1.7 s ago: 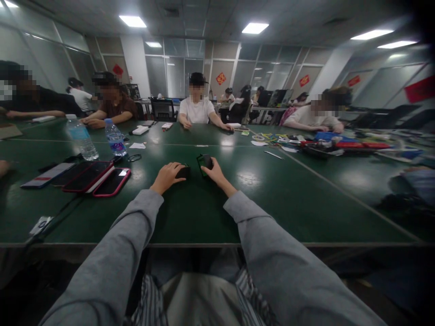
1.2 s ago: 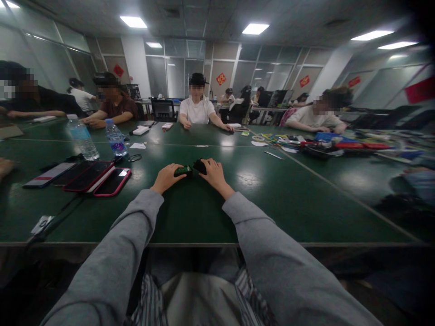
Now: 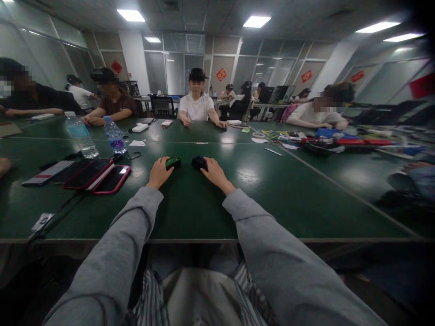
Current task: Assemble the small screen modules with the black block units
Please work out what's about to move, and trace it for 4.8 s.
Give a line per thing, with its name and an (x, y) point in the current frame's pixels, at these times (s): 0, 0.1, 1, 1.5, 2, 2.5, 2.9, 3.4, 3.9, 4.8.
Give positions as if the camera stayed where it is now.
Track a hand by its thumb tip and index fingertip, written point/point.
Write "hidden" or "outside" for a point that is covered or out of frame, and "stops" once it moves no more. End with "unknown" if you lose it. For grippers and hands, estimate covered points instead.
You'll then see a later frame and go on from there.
black block unit: (173, 163) (173, 163) (172, 162) (169, 162) (173, 163) (169, 162) (168, 162) (166, 162) (160, 150) (177, 167)
black block unit: (199, 163) (200, 163) (195, 164) (196, 164) (196, 164) (195, 163) (195, 164) (198, 155) (211, 161) (216, 162)
left hand: (172, 167)/(171, 158) (171, 169)/(170, 158) (173, 166)/(171, 160) (171, 164)/(166, 161) (174, 168)/(169, 162) (172, 164)/(164, 160) (165, 160)/(162, 162) (171, 166)/(164, 158) (164, 156)/(162, 148) (166, 158)/(168, 155)
right hand: (203, 169)/(204, 158) (204, 168)/(206, 158) (199, 171)/(200, 159) (199, 171)/(200, 159) (199, 171)/(200, 159) (198, 171)/(200, 159) (199, 171)/(200, 159) (202, 163)/(205, 151) (213, 166)/(217, 156) (201, 162)/(201, 151)

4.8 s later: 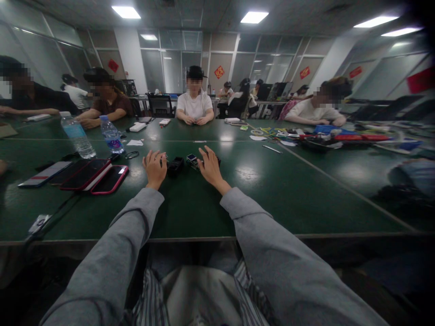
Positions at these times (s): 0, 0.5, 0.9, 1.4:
right hand: (199, 161)/(199, 149) (194, 169)/(193, 160) (203, 160)/(202, 157) (205, 158)/(203, 156)

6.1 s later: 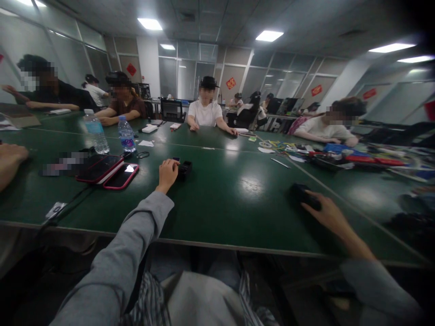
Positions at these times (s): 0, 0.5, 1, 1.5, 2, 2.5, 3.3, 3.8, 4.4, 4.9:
black block unit: (184, 169) (184, 170) (194, 170) (196, 171) (196, 171) (196, 171) (198, 169) (189, 166) (184, 167) (185, 168)
small screen module: (176, 162) (177, 161) (177, 164) (183, 168) (186, 171) (188, 173) (188, 173) (184, 175) stops
left hand: (176, 165)/(179, 164) (173, 166)/(177, 163) (174, 167)/(180, 165) (175, 167)/(179, 163) (176, 169)/(182, 164) (178, 169)/(184, 165) (178, 169)/(184, 165) (171, 167)/(174, 160) (165, 167)/(166, 161) (167, 168)/(170, 161)

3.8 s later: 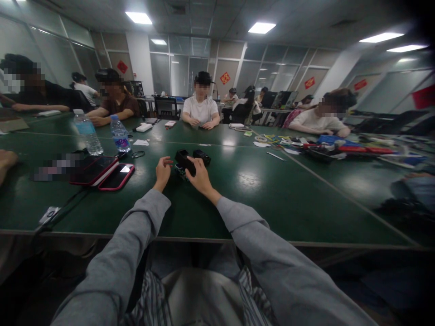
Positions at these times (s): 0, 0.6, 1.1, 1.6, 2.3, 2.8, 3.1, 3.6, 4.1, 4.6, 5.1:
black block unit: (185, 163) (180, 165) (181, 166) (181, 166) (181, 166) (181, 166) (181, 167) (181, 169) stops
left hand: (168, 166)/(169, 158) (161, 166)/(162, 159) (163, 166)/(166, 160) (164, 166)/(167, 160) (166, 165)/(170, 159) (169, 165)/(173, 159) (169, 164)/(173, 159) (169, 164)/(176, 161) (171, 164)/(177, 162) stops
right hand: (188, 170)/(189, 157) (183, 172)/(182, 160) (184, 175)/(184, 160) (184, 175)/(184, 160) (185, 176)/(184, 160) (185, 176)/(184, 160) (185, 175)/(184, 161) (184, 177)/(184, 166) (184, 180)/(186, 170) stops

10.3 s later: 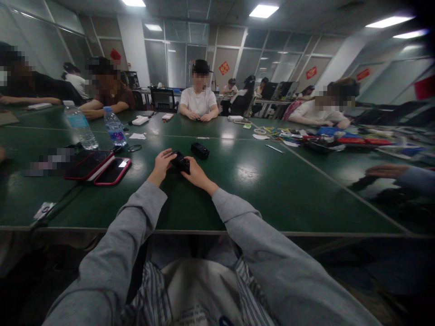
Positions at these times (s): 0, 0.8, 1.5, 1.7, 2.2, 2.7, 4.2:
black block unit: (181, 163) (184, 162) (184, 158) (185, 158) (186, 158) (184, 160) (180, 142)
small screen module: (179, 157) (183, 155) (184, 153) (185, 153) (185, 152) (182, 154) (180, 136)
left hand: (176, 155)/(172, 149) (179, 156)/(175, 146) (187, 160)/(181, 153) (186, 161)/(183, 154) (185, 156)/(183, 153) (179, 152)/(185, 158) (179, 144)/(177, 142)
right hand: (183, 173)/(184, 159) (184, 162)/(188, 158) (188, 160)/(192, 155) (188, 161)/(192, 154) (189, 158)/(190, 155) (179, 165)/(185, 156) (180, 142)/(181, 143)

